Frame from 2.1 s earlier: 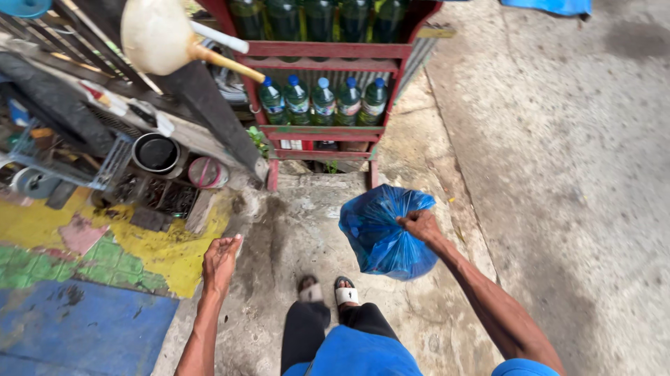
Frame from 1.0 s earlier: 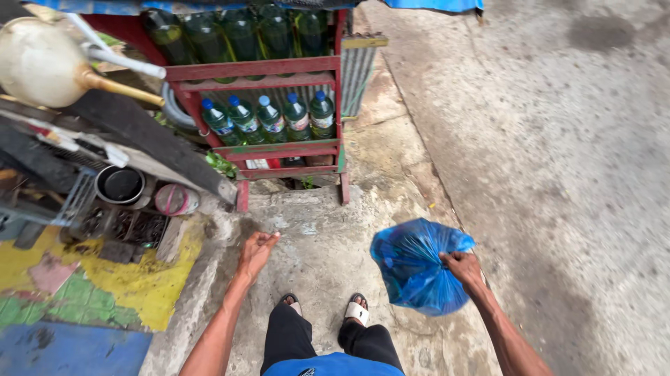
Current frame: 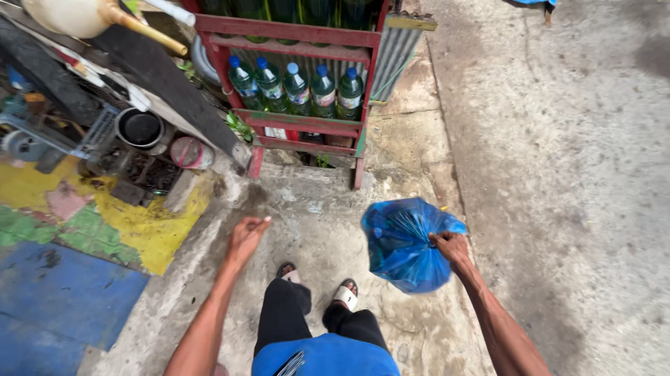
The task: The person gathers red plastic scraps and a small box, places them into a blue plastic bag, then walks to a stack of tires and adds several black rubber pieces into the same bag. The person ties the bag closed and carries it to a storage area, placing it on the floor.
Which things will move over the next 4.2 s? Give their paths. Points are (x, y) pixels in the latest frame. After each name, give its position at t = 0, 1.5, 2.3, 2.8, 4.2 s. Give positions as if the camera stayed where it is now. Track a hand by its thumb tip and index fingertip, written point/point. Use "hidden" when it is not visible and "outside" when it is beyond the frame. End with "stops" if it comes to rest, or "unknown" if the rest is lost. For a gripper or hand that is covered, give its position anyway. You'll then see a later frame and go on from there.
blue plastic bag: (409, 244) (433, 191) (424, 149) (383, 148) (318, 194)
left hand: (272, 216)/(263, 220) (295, 229)/(292, 238) (331, 265)/(328, 265) (343, 277)/(340, 277) (277, 259)/(272, 258)
right hand: (425, 231)/(429, 240) (445, 163)/(452, 171) (423, 130)/(432, 130) (388, 130)/(389, 133) (278, 242)/(274, 246)

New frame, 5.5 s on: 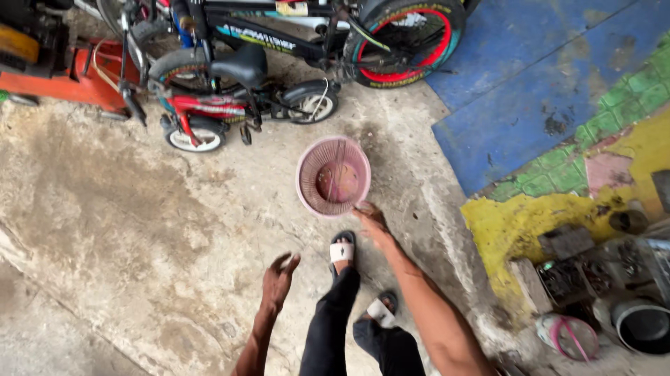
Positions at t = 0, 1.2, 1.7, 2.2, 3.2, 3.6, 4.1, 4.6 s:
pink plastic basket: (333, 176) (473, 113) outside outside outside outside outside outside
left hand: (300, 254)/(290, 251) (464, 33)/(437, 39) outside outside outside outside outside outside
right hand: (346, 203)/(356, 196) (506, 52)/(564, 16) outside outside outside outside outside outside

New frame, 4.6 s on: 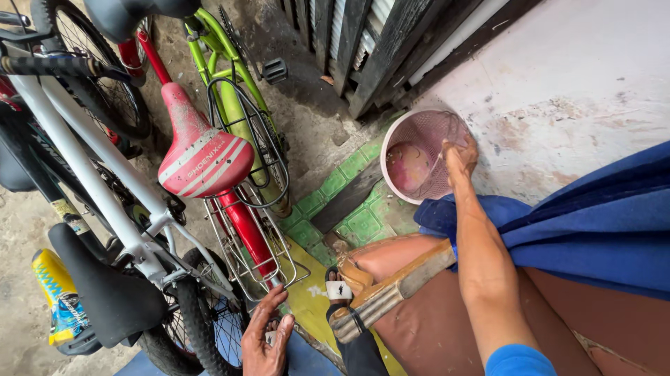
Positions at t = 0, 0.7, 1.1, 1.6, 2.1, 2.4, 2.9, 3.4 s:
pink plastic basket: (423, 157) (426, 179) stops
dark blue curtain: (581, 225) (581, 225) (581, 225) (581, 225) (602, 229) (617, 221) outside outside
left hand: (290, 315)/(284, 295) (311, 319)/(303, 299) (311, 323)/(303, 302) (317, 321)/(308, 299) (316, 328)/(306, 304) (314, 337)/(306, 312) (335, 331)/(334, 299) (265, 358)/(360, 352)
right hand: (444, 135)/(468, 128) (451, 170)/(466, 166) (447, 166)/(448, 168) (443, 168)/(463, 172) (452, 212)/(471, 203) (466, 212)/(471, 207) (468, 281)/(472, 263) (552, 323)/(521, 280)

